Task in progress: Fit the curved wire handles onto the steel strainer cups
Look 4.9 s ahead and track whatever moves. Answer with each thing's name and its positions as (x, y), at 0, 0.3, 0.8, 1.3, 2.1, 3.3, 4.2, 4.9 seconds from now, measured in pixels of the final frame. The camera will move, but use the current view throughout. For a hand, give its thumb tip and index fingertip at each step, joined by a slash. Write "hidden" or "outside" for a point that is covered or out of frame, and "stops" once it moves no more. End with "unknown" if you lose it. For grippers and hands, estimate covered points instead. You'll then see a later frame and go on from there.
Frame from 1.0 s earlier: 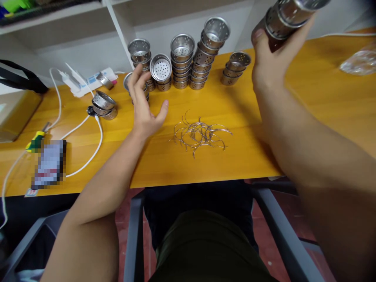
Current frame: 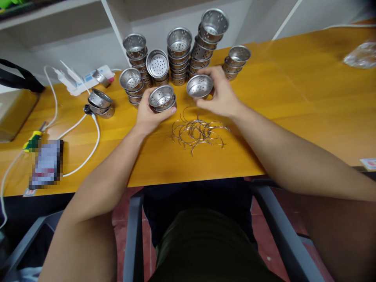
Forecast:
perforated steel strainer cup: (200, 87) (204, 96) (206, 93) stops
perforated steel strainer cup: (163, 108) (162, 108) (169, 113) (164, 105) (168, 104) (167, 105) (166, 102) (179, 110)
perforated steel strainer cup: (162, 97) (162, 98) (178, 109) (229, 82) (236, 95) stops
curved wire handle: hidden hidden hidden hidden hidden (193, 124) (195, 98) (186, 100)
left hand: (172, 117)/(161, 90) (173, 116)/(162, 93) (183, 128)/(176, 94) (176, 117)/(164, 93) (178, 119)/(165, 91) (177, 119)/(165, 91) (175, 119)/(165, 92) (187, 131)/(178, 100)
right hand: (192, 101)/(193, 76) (195, 103)/(202, 87) (171, 125)/(168, 98) (215, 99)/(218, 72) (193, 125)/(190, 129) (199, 123)/(197, 125) (187, 102)/(194, 99) (174, 102)/(184, 103)

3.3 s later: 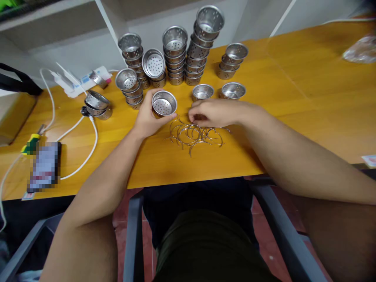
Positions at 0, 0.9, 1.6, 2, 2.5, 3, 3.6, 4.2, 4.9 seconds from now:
perforated steel strainer cup: (164, 104) (162, 102) (176, 110) (175, 110) (173, 110) (169, 109) (169, 109) (166, 104) (166, 104)
curved wire handle: (192, 123) (192, 96) (183, 99) (183, 99) (179, 104) (177, 112) (175, 112) (169, 106) (167, 106)
left hand: (175, 118)/(162, 91) (173, 118)/(162, 91) (185, 131)/(175, 99) (186, 130)/(176, 98) (183, 124)/(177, 101) (180, 127)/(173, 101) (181, 127)/(174, 99) (175, 119)/(167, 93) (177, 117)/(166, 92)
right hand: (197, 122)/(195, 124) (184, 101)/(191, 98) (171, 101)/(181, 102) (172, 101)/(178, 101) (168, 102)/(175, 104) (169, 116)/(179, 111) (169, 120)/(176, 111) (177, 109)/(169, 97) (179, 118)/(164, 109)

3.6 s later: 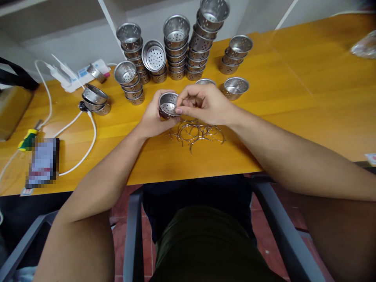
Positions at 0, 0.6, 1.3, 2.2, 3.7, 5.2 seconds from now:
perforated steel strainer cup: (206, 82) (206, 82) (206, 82) (203, 88) (164, 97) (172, 102)
perforated steel strainer cup: (169, 105) (166, 99) (166, 99) (159, 92) (150, 88) (150, 88)
curved wire handle: (175, 107) (169, 102) (167, 102) hidden hidden hidden
curved wire handle: hidden hidden hidden hidden (186, 104) (184, 91)
left hand: (182, 123)/(174, 95) (176, 115)/(167, 89) (178, 113)/(166, 87) (169, 98)/(158, 82) (176, 109)/(162, 85) (178, 120)/(171, 91)
right hand: (170, 115)/(176, 107) (178, 105)/(169, 93) (180, 115)/(165, 105) (204, 100)/(208, 99) (192, 108)/(187, 108) (177, 94)/(175, 92)

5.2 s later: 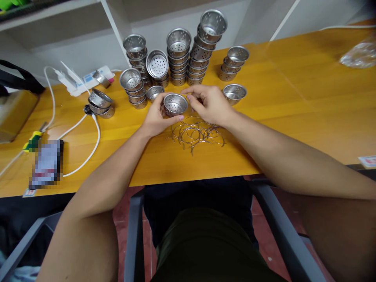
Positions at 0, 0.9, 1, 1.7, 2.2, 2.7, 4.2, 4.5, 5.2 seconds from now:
perforated steel strainer cup: (175, 106) (169, 106) (169, 106) (174, 106) (174, 106) (176, 106) (171, 106) (170, 105) (185, 85)
curved wire handle: (186, 96) (187, 96) (187, 97) (184, 95) (183, 95) (179, 102) (177, 108) (173, 107) hidden
left hand: (180, 123)/(173, 96) (182, 121)/(170, 95) (182, 121)/(170, 95) (184, 125)/(173, 94) (183, 122)/(172, 95) (188, 127)/(175, 94) (185, 118)/(174, 94) (180, 118)/(170, 93) (165, 115)/(162, 100)
right hand: (180, 98)/(177, 96) (180, 103)/(178, 100) (180, 104)/(177, 100) (180, 103)/(177, 99) (182, 101)/(178, 98) (176, 102)/(175, 101) (175, 117)/(177, 109) (177, 120)/(172, 114) (183, 101)/(183, 93)

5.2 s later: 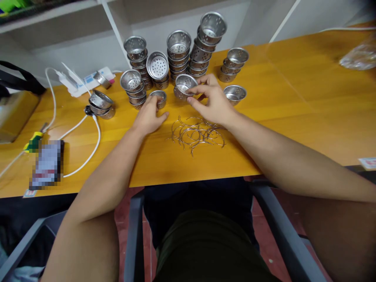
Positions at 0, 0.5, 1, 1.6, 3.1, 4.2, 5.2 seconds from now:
perforated steel strainer cup: (185, 86) (179, 100) (179, 100) (195, 83) stops
perforated steel strainer cup: (158, 99) (179, 111) (180, 110) (193, 97) (193, 97) (193, 97) hidden
perforated steel strainer cup: (235, 95) (235, 95) (235, 95) hidden (168, 101) (164, 101) (178, 108)
curved wire handle: hidden hidden hidden hidden (191, 125) (194, 99) (187, 98)
left hand: (166, 116)/(163, 102) (178, 120)/(170, 99) (175, 113)/(170, 96) (178, 119)/(178, 104) (176, 113)/(162, 89) (179, 116)/(164, 91) (185, 124)/(176, 100)
right hand: (183, 102)/(183, 95) (181, 113)/(181, 107) (180, 117)/(180, 108) (199, 95)/(205, 83) (197, 126)/(196, 129) (184, 98)/(186, 100) (182, 99)/(180, 101)

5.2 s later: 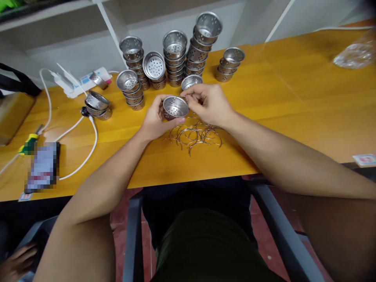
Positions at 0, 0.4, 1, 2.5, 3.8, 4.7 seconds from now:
perforated steel strainer cup: (192, 82) (192, 82) (192, 82) (192, 82) (185, 93) (182, 98)
perforated steel strainer cup: (175, 108) (176, 110) (170, 109) (167, 108) (164, 102) (184, 87)
curved wire handle: (184, 99) (180, 103) (177, 111) (170, 109) hidden hidden
left hand: (182, 124)/(174, 100) (189, 131)/(177, 97) (180, 122)/(174, 100) (177, 122)/(166, 96) (174, 115)/(159, 90) (175, 115)/(163, 92)
right hand: (179, 99)/(178, 101) (176, 102)/(172, 102) (176, 118)/(180, 114) (179, 117)/(171, 113) (183, 109)/(187, 99) (183, 101)/(186, 97)

